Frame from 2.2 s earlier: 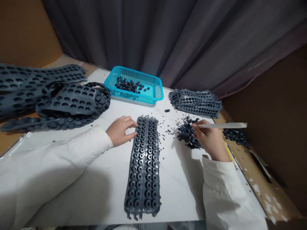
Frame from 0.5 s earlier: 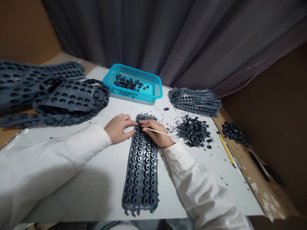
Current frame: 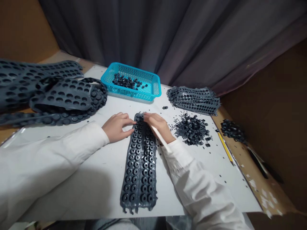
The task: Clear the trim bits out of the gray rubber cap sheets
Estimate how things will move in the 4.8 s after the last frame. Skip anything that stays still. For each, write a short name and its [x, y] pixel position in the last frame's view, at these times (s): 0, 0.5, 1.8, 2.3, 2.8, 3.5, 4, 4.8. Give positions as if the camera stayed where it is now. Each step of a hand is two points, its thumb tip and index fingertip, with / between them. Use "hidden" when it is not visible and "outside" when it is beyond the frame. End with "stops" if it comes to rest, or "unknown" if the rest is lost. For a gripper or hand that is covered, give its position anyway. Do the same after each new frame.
white stick tool: [161, 139] [211, 106] [158, 133] [166, 128] [209, 104] [158, 120] [171, 114] [159, 120]
right hand: [146, 122]/[142, 121] [193, 117]/[195, 121] [140, 125]/[138, 124] [153, 113]/[151, 112] [186, 116]/[188, 119] [142, 118]/[140, 118] [151, 109]/[149, 109] [142, 116]/[140, 116]

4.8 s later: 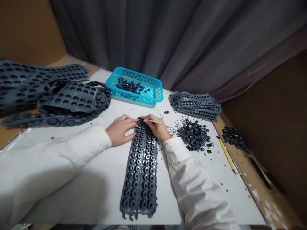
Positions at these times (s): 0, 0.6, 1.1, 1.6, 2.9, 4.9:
white stick tool: [160, 124] [184, 118] [236, 110] [183, 126] [191, 151] [269, 145]
gray rubber cap sheet: [141, 165] [141, 165] [141, 165] [138, 163] [163, 140] [229, 115]
left hand: [135, 134]/[138, 128] [134, 133]/[138, 127] [136, 130]/[139, 122] [152, 123]/[152, 121] [178, 102]/[178, 102] [225, 107]/[227, 92]
right hand: [144, 120]/[142, 120] [169, 108]/[166, 109] [205, 116]/[205, 118] [166, 121]/[165, 122] [175, 144]/[183, 138] [263, 118]/[279, 126]

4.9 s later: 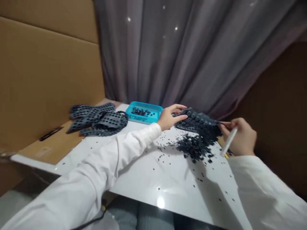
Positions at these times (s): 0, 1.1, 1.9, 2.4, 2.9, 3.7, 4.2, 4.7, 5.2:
white stick tool: [229, 141] [113, 124] [175, 117] [144, 136] [176, 187] [169, 223] [177, 190] [171, 208] [171, 199]
gray rubber cap sheet: [199, 123] [81, 153] [78, 151] stops
gray rubber cap sheet: hidden [106, 120] [165, 136] [148, 157] [146, 153] stops
left hand: [186, 117]/[185, 110] [70, 136]/[64, 126] [158, 157]/[161, 141] [146, 169]/[140, 152] [138, 199]/[144, 190] [140, 202]/[147, 189] [140, 202]/[147, 188] [138, 202]/[144, 185] [139, 203]/[146, 185]
right hand: [218, 123]/[229, 127] [115, 111]/[113, 110] [160, 94]/[160, 95] [143, 127]/[144, 126] [158, 177]/[151, 171] [149, 193]/[147, 191] [161, 173]/[157, 170] [150, 192]/[148, 189] [155, 183]/[151, 182]

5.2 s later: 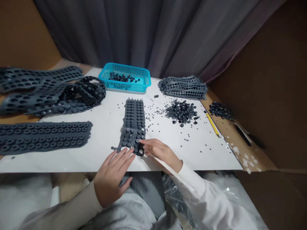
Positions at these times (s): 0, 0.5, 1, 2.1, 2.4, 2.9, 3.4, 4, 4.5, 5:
white stick tool: [164, 165] [169, 169] [171, 167] [167, 180] [176, 162] [175, 169] [173, 183] [174, 163] [171, 176] [178, 162]
left hand: [132, 173]/[137, 156] [130, 175]/[136, 156] [134, 178]/[141, 161] [134, 176]/[141, 160] [133, 175]/[142, 160] [137, 176]/[143, 158] [137, 174]/[143, 159] stops
right hand: [147, 154]/[143, 153] [145, 163]/[142, 160] [146, 164]/[143, 162] [147, 153]/[143, 154] [153, 154]/[149, 151] [150, 161]/[146, 159] [148, 158]/[146, 158] [151, 159]/[146, 156] [149, 159]/[145, 157] [158, 143]/[153, 141]

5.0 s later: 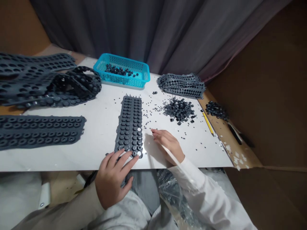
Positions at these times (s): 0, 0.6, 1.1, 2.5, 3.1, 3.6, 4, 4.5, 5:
white stick tool: [175, 160] [168, 156] [168, 166] [166, 149] [170, 147] [169, 150] [169, 158] [162, 170] [169, 140]
right hand: [155, 140]/[150, 139] [145, 149]/[142, 148] [149, 144]/[146, 144] [151, 138]/[146, 135] [147, 143]/[144, 142] [147, 144]/[143, 143] [144, 146]/[141, 145] [145, 144]/[141, 144] [147, 137]/[143, 136]

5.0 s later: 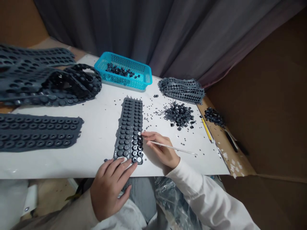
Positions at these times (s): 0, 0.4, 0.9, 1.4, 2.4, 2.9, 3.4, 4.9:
white stick tool: [171, 148] [164, 157] [169, 142] [168, 155] [161, 150] [160, 140] [164, 132] [164, 132]
left hand: [130, 178]/[139, 164] [130, 179]/[138, 164] [132, 180]/[138, 164] [131, 179]/[138, 164] [127, 179]/[139, 164] [130, 183]/[139, 164] [135, 128]/[135, 127] [137, 129]/[138, 123]
right hand: [148, 143]/[144, 142] [149, 137]/[144, 137] [147, 142]/[144, 141] [147, 143]/[143, 143] [145, 132]/[142, 131] [149, 122]/[146, 121] [148, 127]/[145, 126] [146, 126]/[143, 125]

